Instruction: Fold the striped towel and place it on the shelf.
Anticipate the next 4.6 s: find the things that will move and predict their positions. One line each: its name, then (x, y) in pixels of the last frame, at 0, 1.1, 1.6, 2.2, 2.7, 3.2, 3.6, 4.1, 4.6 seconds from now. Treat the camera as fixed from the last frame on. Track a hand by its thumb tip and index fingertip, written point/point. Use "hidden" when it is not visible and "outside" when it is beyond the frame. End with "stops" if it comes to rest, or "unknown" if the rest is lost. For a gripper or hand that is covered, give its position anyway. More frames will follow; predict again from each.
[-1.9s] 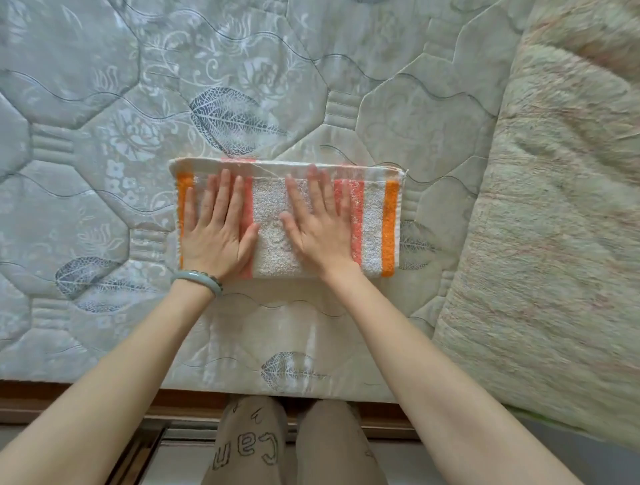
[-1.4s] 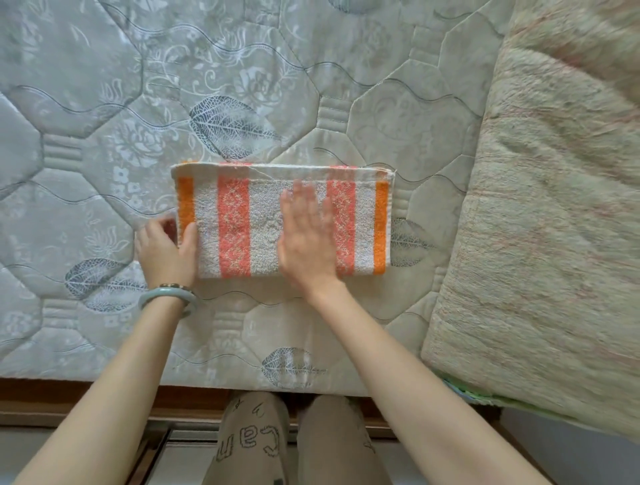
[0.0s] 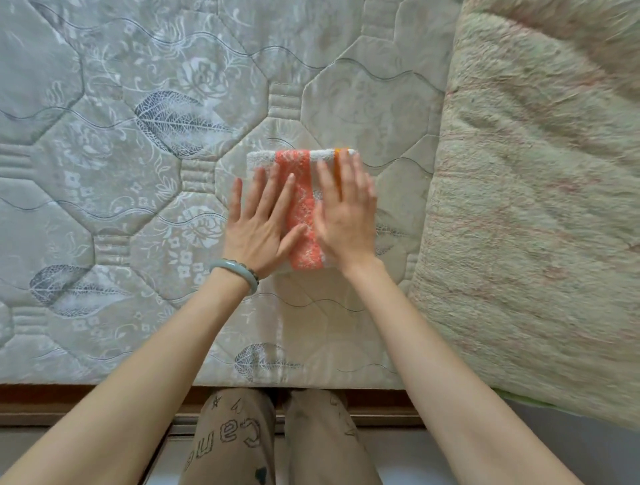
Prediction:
white towel with orange and coral stripes: (303, 208) (280, 243) hidden hidden hidden hidden hidden hidden hidden
left hand: (303, 221)/(287, 177) (253, 277)/(275, 249) unknown
right hand: (321, 200)/(325, 161) (311, 232)/(332, 201) unknown

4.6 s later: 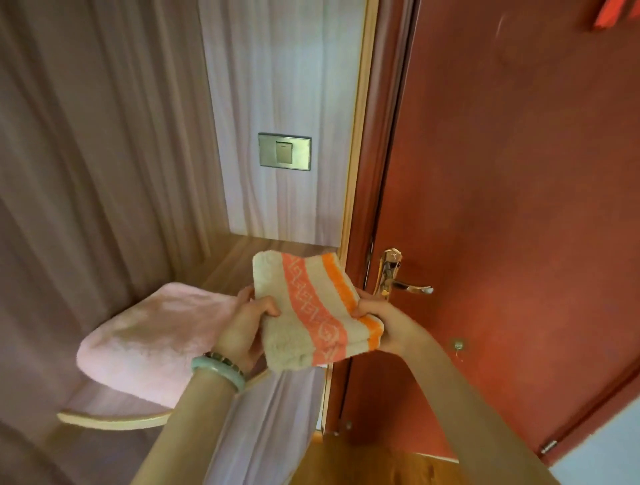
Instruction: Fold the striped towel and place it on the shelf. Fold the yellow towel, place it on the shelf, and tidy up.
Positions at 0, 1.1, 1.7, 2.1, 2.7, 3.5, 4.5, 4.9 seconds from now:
white towel with orange and coral stripes: (312, 310) (244, 258) (286, 229) hidden hidden hidden hidden hidden
left hand: (281, 312)/(280, 290) (247, 266)/(227, 256) (159, 282)/(107, 249) unknown
right hand: (347, 316)/(327, 294) (257, 252)/(237, 242) (188, 257)/(150, 230) unknown

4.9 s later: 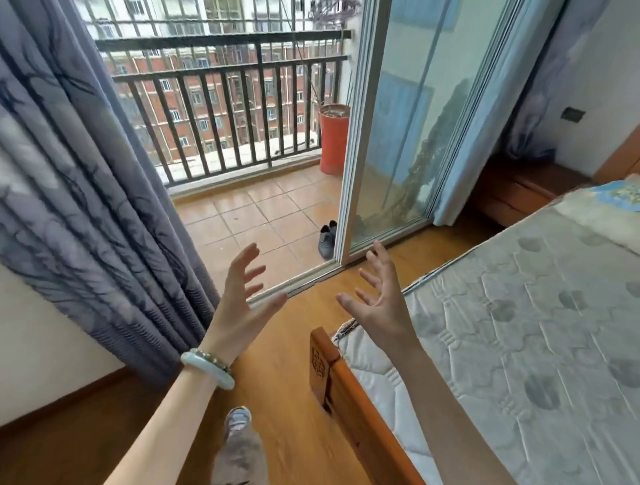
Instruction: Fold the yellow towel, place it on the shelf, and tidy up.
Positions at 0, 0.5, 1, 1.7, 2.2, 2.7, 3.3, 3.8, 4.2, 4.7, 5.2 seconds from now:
yellow and blue patterned towel: (620, 194) (620, 194) (620, 194) (620, 194) (620, 194) (620, 194) (620, 194) outside outside outside outside
left hand: (290, 293)/(258, 242) (302, 156)/(303, 131) (382, 127)/(388, 107) (512, 105)/(523, 89) (574, 112)/(589, 99) outside outside outside outside outside outside
right hand: (335, 296)/(372, 242) (328, 166)/(364, 138) (402, 139)/(437, 122) (518, 113)/(559, 101) (591, 116)/(633, 109) outside outside outside outside outside outside

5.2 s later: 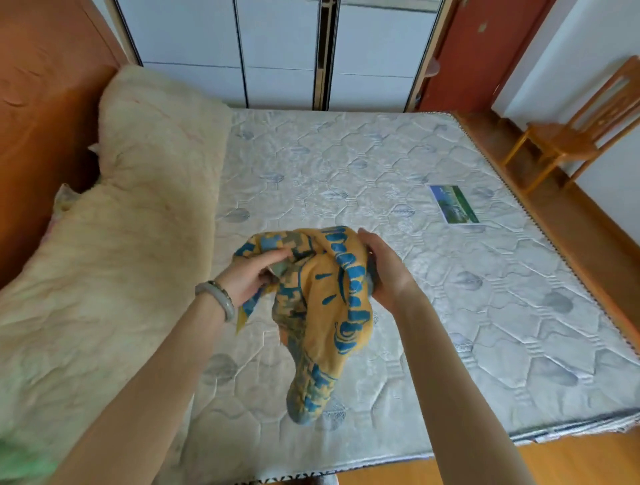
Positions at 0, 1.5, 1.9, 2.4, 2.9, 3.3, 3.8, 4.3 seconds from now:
yellow and blue patterned towel: (318, 302) (325, 223) (324, 273) (312, 350) (311, 353) (309, 354) (309, 347) (309, 348)
left hand: (292, 252)/(297, 248) (214, 179)/(211, 177) (223, 281)/(220, 274) (226, 414)/(220, 417) (250, 335)/(250, 337) (255, 313)/(258, 305) (252, 297)/(248, 296) (255, 299)/(249, 298)
right hand: (353, 237)/(336, 245) (447, 202)/(439, 205) (431, 276)/(426, 277) (414, 408)/(411, 410) (386, 339)/(382, 338) (375, 301)/(369, 296) (376, 289)/(374, 289) (373, 293)/(368, 286)

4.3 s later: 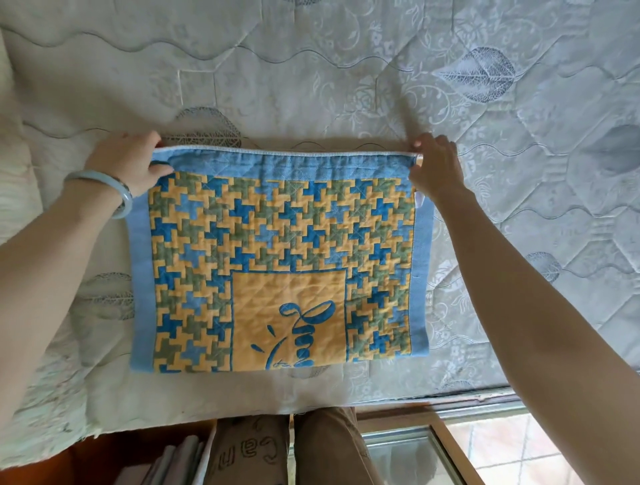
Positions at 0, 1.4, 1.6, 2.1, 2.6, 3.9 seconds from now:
yellow and blue patterned towel: (282, 260) hidden (298, 21) (291, 283) (286, 267) (288, 244)

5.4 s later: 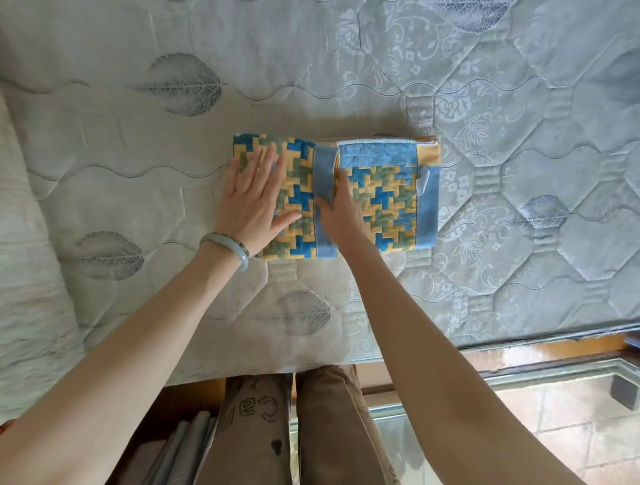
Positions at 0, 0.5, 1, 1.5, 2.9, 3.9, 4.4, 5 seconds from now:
yellow and blue patterned towel: (335, 197) (335, 196) (336, 196) (332, 194) (286, 194) (288, 217) (461, 469) hidden
left hand: (299, 212)/(276, 159) (287, 203)/(266, 161) (324, 231)/(312, 164) (337, 241)/(330, 152) (280, 209)/(259, 160) (268, 210)/(261, 204) outside unknown
right hand: (320, 195)/(334, 169) (297, 192)/(299, 164) (341, 193)/(347, 168) (416, 201)/(421, 203) (288, 197)/(294, 168) (322, 219)/(323, 214) unknown

